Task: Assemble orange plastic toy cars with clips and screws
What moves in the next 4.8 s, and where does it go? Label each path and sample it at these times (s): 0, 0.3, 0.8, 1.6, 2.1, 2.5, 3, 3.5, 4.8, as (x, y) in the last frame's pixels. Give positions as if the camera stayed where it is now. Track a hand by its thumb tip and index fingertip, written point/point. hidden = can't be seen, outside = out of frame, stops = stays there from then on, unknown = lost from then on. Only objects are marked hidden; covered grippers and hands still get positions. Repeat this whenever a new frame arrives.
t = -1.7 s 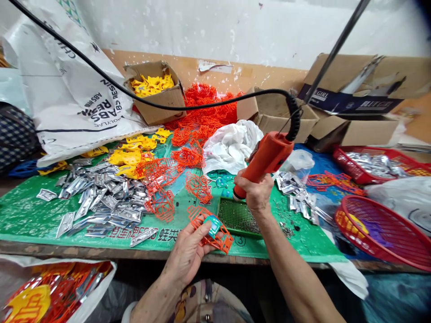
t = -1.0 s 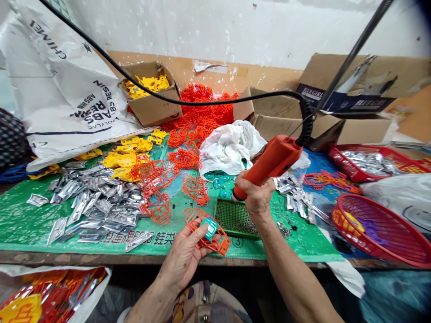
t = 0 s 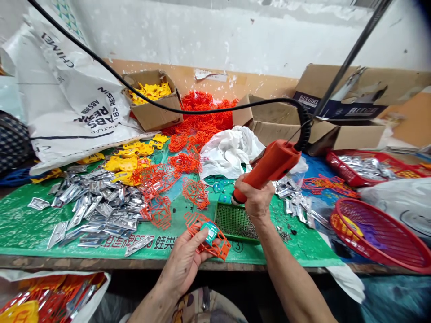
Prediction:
orange electric screwdriver: (269, 168) (268, 169) (265, 168) (271, 167) (264, 169) (263, 168) (273, 168) (288, 160) (283, 175)
orange toy car frame with teal window: (211, 237) (211, 237) (212, 237) (211, 237) (212, 239) (212, 236) (222, 248) (210, 235) (200, 231)
left hand: (211, 229)/(208, 227) (211, 229)/(208, 227) (211, 228)/(209, 226) (211, 228)/(207, 225) (211, 231)/(208, 227) (210, 228)/(208, 225) (220, 235)/(221, 234) (209, 227)/(209, 224) (202, 222)/(204, 219)
right hand: (237, 182)/(241, 182) (237, 183)/(241, 183) (234, 184)/(238, 183) (238, 182)/(242, 181) (234, 184)/(238, 183) (232, 184)/(236, 184) (237, 185)/(243, 183) (243, 184)/(249, 185) (214, 207)/(221, 207)

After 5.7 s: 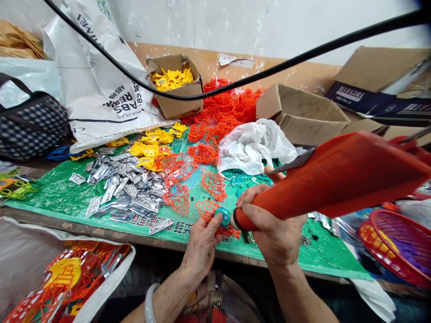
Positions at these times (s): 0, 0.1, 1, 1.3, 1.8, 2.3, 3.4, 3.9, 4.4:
orange electric screwdriver: (333, 178) (333, 178) (339, 183) (339, 182) (338, 185) (337, 187) (313, 157) (265, 164) (282, 142)
orange toy car frame with teal window: (222, 223) (222, 223) (227, 224) (228, 224) (228, 225) (228, 226) (222, 227) (219, 227) (210, 220)
left hand: (225, 212)/(226, 210) (225, 213)/(226, 211) (231, 223)/(229, 212) (231, 224)/(230, 212) (230, 223)/(228, 216) (229, 221)/(227, 218) (224, 217)/(224, 213) (224, 214)/(224, 209) (214, 215)/(209, 200)
right hand: (244, 204)/(250, 208) (245, 203)/(251, 205) (260, 208)/(278, 185) (259, 205)/(275, 181) (257, 208)/(267, 196) (251, 213)/(259, 206) (274, 168)/(285, 168) (237, 175)/(245, 176) (251, 154)/(263, 151)

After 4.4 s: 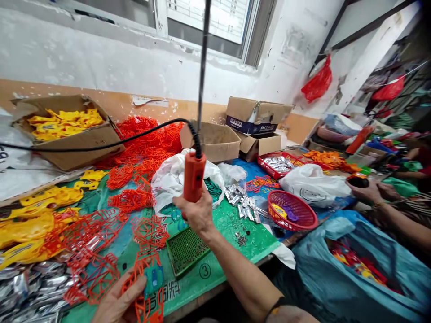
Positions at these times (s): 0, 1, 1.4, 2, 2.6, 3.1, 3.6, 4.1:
orange electric screwdriver: (193, 179) (200, 156) stops
orange toy car frame with teal window: (150, 287) (167, 279) (168, 276) (159, 268) (168, 264) (172, 271) stops
silver plastic clip: hidden hidden (182, 262) (170, 262) (168, 278) (172, 293) hidden hidden
left hand: (152, 279)/(146, 261) (152, 271)/(146, 280) (156, 275)/(148, 251) (143, 282)/(135, 258) (162, 281)/(171, 282) (169, 296)/(177, 287) (165, 309)/(183, 292) (167, 304)/(182, 289)
right hand: (171, 198)/(183, 190) (239, 216)/(238, 217) (182, 255)/(186, 257) (177, 260)/(175, 256) (179, 272)/(176, 268) (187, 284)/(183, 289) (191, 289)/(187, 293) (189, 287)/(178, 284)

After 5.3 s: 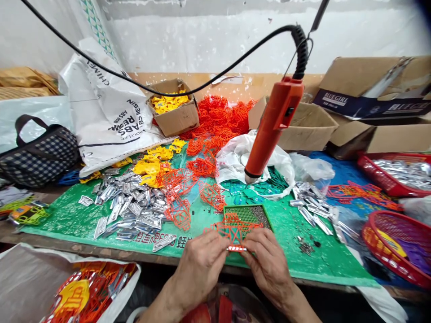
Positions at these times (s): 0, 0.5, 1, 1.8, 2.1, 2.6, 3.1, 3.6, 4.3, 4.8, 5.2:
orange electric screwdriver: (272, 128) (272, 128) (294, 140) (257, 171) (259, 171) (258, 171) (257, 172) (271, 168) (258, 173) (252, 174) (262, 175)
orange toy car frame with teal window: (234, 233) (217, 264) (213, 248) (211, 240) (212, 237) (213, 236) (214, 236) stops
silver plastic clip: (236, 249) (227, 248) (215, 234) (213, 230) (214, 228) (214, 228) stops
left hand: (226, 247)/(237, 251) (226, 261)/(225, 266) (218, 242)/(223, 247) (216, 237)/(221, 238) (217, 236)/(222, 238) (218, 236)/(224, 237) (220, 234)/(227, 232) (222, 231)/(229, 228) stops
right hand: (244, 250)/(240, 252) (226, 248)/(230, 256) (278, 147)/(292, 131) (236, 178)/(241, 178) (236, 177)/(242, 172) (236, 180)/(243, 178) (235, 181)/(241, 179) (244, 177)/(249, 178) (237, 183)/(242, 182) (230, 191)/(234, 178) (237, 185)/(243, 179)

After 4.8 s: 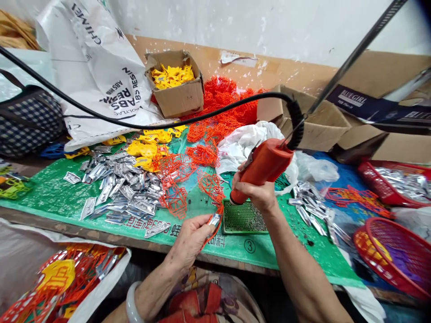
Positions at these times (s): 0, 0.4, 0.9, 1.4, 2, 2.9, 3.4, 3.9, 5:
orange electric screwdriver: (263, 168) (274, 170) (269, 169) (268, 169) (278, 168) (307, 187) (303, 185) (307, 183) (270, 172)
right hand: (234, 184)/(239, 171) (242, 178)/(249, 173) (239, 178)/(246, 173) (238, 178)/(246, 169) (244, 176)/(252, 175) (248, 202)/(261, 187) (244, 204)/(253, 179) (249, 203)/(259, 173) (240, 179)/(244, 181)

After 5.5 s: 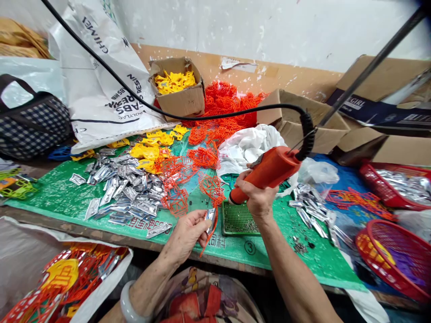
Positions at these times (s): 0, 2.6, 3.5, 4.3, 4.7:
orange electric screwdriver: (267, 173) (282, 209) (306, 138) stops
orange toy car frame with teal window: (209, 230) (202, 242) (179, 280) (143, 269) (183, 240)
silver plastic clip: (209, 216) (211, 225) (171, 288) (134, 276) hidden
silver plastic clip: hidden hidden hidden (164, 225) (197, 230)
left hand: (215, 221)/(214, 221) (218, 224)/(210, 234) (182, 262)/(182, 272) (123, 255)/(144, 258) (186, 238)/(191, 227)
right hand: (237, 180)/(247, 173) (223, 222)/(233, 196) (233, 195)/(248, 177) (170, 231)/(174, 232) (196, 235)/(196, 243)

